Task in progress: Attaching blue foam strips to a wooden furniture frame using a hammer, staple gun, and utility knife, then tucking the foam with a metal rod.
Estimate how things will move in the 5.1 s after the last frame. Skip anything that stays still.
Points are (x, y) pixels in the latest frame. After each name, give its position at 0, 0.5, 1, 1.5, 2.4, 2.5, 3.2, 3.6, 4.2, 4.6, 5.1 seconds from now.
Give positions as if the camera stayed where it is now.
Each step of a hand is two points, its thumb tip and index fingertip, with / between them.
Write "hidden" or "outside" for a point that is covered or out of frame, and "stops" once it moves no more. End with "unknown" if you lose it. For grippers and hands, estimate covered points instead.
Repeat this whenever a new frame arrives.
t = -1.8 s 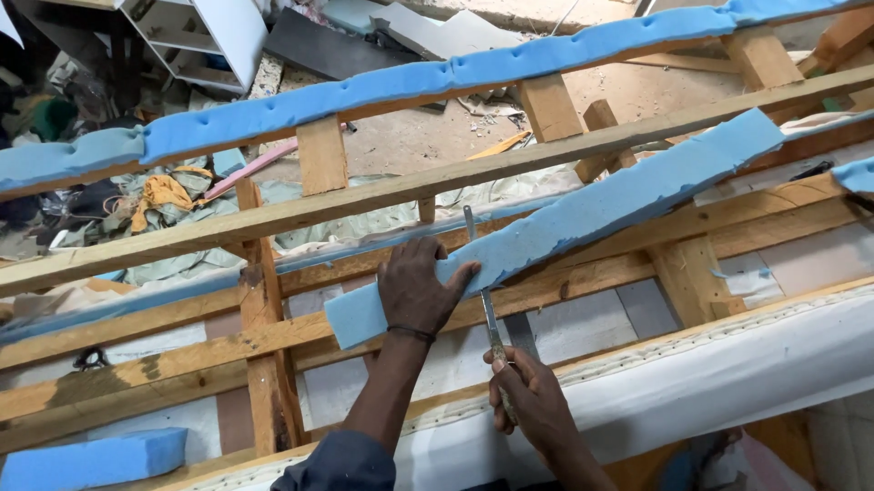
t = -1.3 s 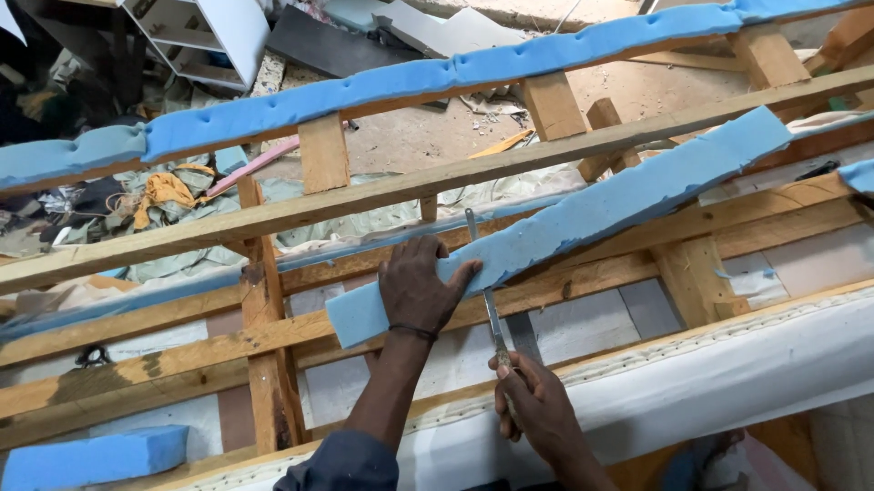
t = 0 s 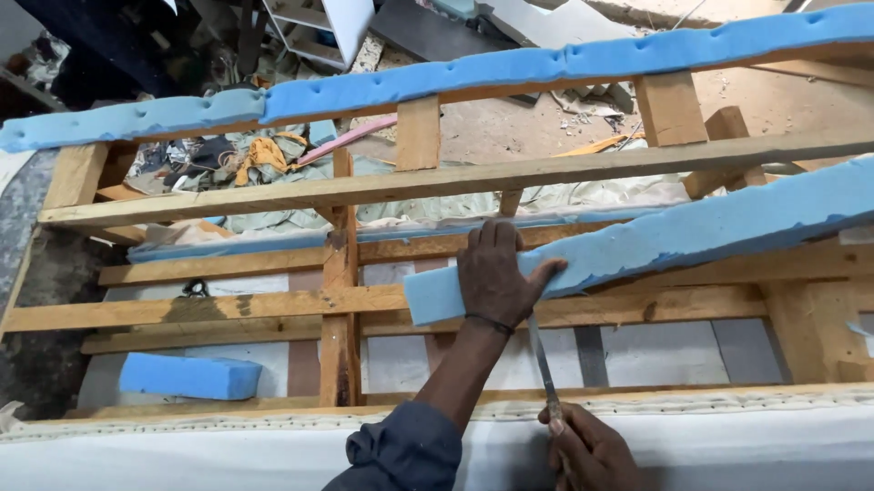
long-bladed knife: (549, 386) (538, 386) (518, 320) (508, 308) (462, 310) (471, 345) (456, 334) (448, 348) (495, 415) (609, 289) (645, 252)
long thick blue foam strip: (658, 239) (636, 245) (630, 248) (671, 237) (677, 242) (676, 243) (620, 250) (626, 248) (645, 238) (651, 251) (645, 266)
left hand: (565, 256)/(517, 246) (566, 255)/(516, 246) (513, 279)/(472, 261) (508, 276)/(466, 265) (512, 268)/(457, 264) (513, 268)/(455, 263) (453, 284)/(415, 280) (455, 281)/(411, 278) (453, 271)/(396, 269) (444, 290)/(426, 293) (493, 351)/(493, 346)
right hand: (552, 408)/(536, 416) (538, 404)/(525, 419) (524, 365)/(517, 380) (512, 346)/(501, 345) (472, 347)/(467, 364) (473, 370)/(472, 388) (460, 372)/(458, 384) (447, 380)/(450, 393) (550, 465)/(549, 481) (619, 367)/(614, 365) (580, 302)/(598, 315)

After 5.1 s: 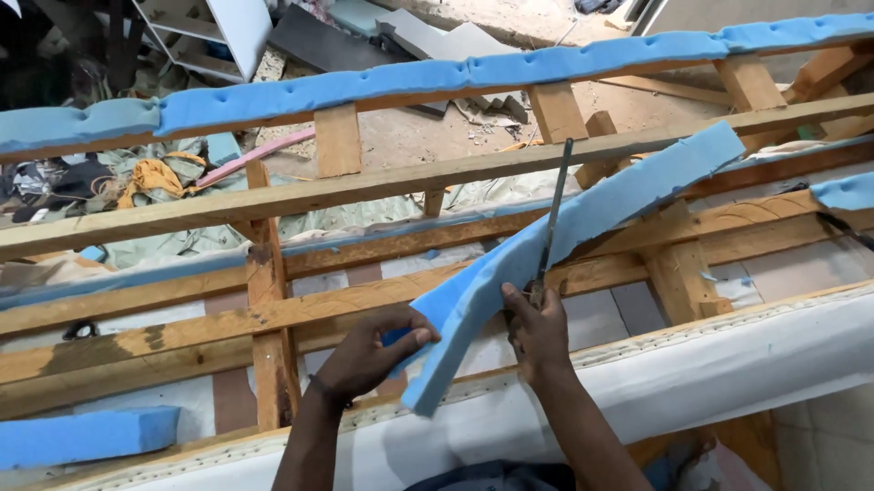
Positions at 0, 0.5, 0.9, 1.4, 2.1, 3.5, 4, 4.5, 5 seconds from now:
long-bladed knife: (552, 229) (785, 188) (749, 177) (715, 167) (580, 159) (545, 249) (532, 253) (517, 253) (521, 322)
long thick blue foam strip: (553, 239) (539, 232) (483, 261) (396, 269) (308, 286) (321, 281) (325, 280) (317, 286) (304, 286)
thin pale blue foam slice: (560, 232) (702, 247) (852, 276) (834, 264) stops
left hand: (434, 334)/(434, 331) (465, 308)/(443, 254) (385, 332)/(369, 276) (244, 332)/(246, 279) (403, 296)/(367, 246) (527, 246)/(504, 215) (528, 245)/(503, 217) (523, 249)/(498, 219) (497, 262)/(479, 215)
right hand: (504, 279)/(521, 290) (679, 298)/(700, 303) (865, 356)/outside (652, 220)/(680, 232) (545, 215)/(556, 223) (556, 292)/(549, 264) (541, 289)/(534, 262) (522, 289)/(518, 264) (528, 360)/(522, 322)

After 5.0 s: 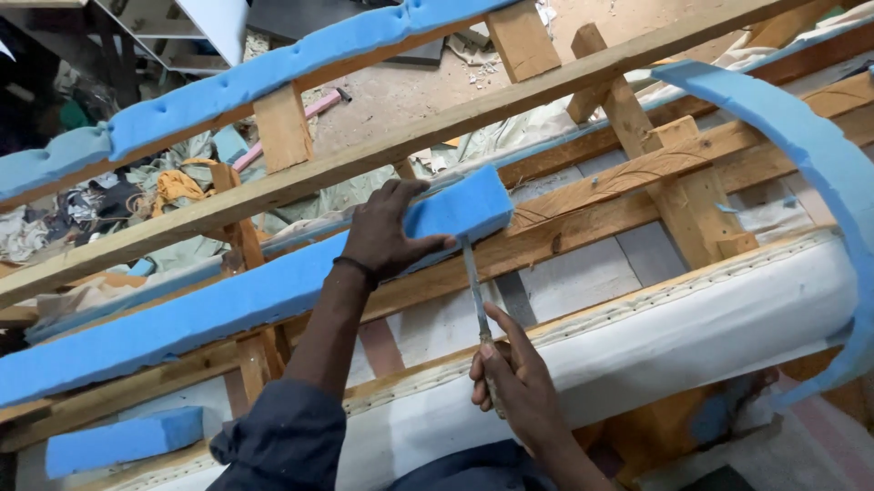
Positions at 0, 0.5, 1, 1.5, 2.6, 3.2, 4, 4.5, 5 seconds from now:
long-bladed knife: (479, 303) (459, 272) (444, 286) (435, 319) (453, 310) (440, 315) (410, 290) (392, 307) (410, 335)
long thick blue foam strip: (246, 297) (245, 301) (248, 301) (248, 304) (309, 273) (300, 281) (301, 280) (299, 279) (315, 267)
left hand: (454, 237)/(432, 187) (436, 235)/(412, 201) (438, 237)/(410, 203) (436, 234)/(406, 206) (412, 246)/(387, 204) (423, 242)/(399, 206) (415, 226)/(393, 209) (412, 221)/(392, 210) (343, 248)/(327, 241)
right hand: (483, 345)/(485, 300) (462, 310)/(466, 267) (448, 323)/(448, 287) (433, 341)/(434, 302) (455, 349)/(460, 308) (442, 346)/(448, 312) (411, 320)/(414, 288) (388, 326)/(393, 294) (418, 373)/(418, 348)

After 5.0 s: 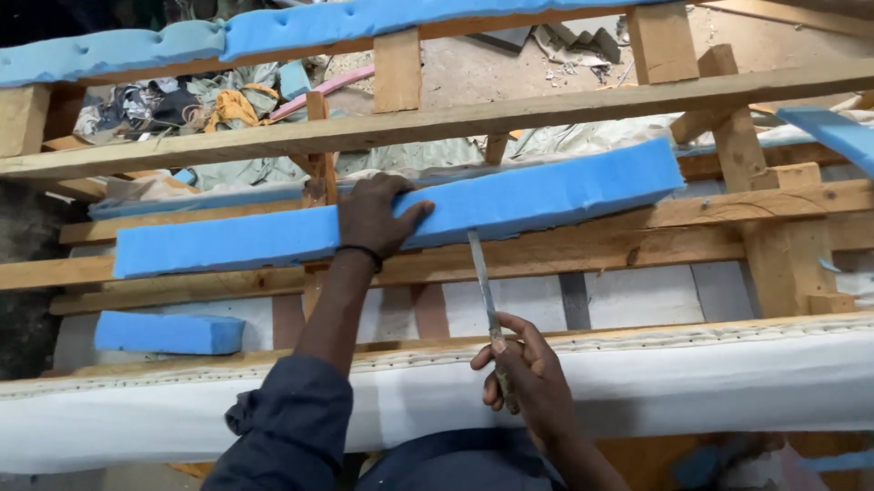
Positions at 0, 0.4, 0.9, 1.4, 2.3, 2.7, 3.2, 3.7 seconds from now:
long-bladed knife: (489, 303) (514, 237) (496, 249) (472, 261) (470, 297) (477, 296) (458, 240) (442, 248)
long thick blue foam strip: (399, 215) (450, 219) (446, 219) (442, 220) (439, 222) (468, 210) (475, 208) (469, 212)
left hand: (433, 203)/(413, 193) (481, 204)/(466, 188) (482, 201)/(461, 191) (483, 195)/(455, 190) (465, 197)/(433, 172) (414, 211)/(396, 200) (443, 186)/(431, 188) (442, 186)/(432, 190)
right hand: (495, 342)/(490, 318) (516, 261)/(506, 253) (497, 279)/(484, 272) (471, 296)/(458, 291) (481, 331)/(465, 330) (487, 327)/(472, 321) (463, 271)/(452, 267) (439, 277)/(436, 280)

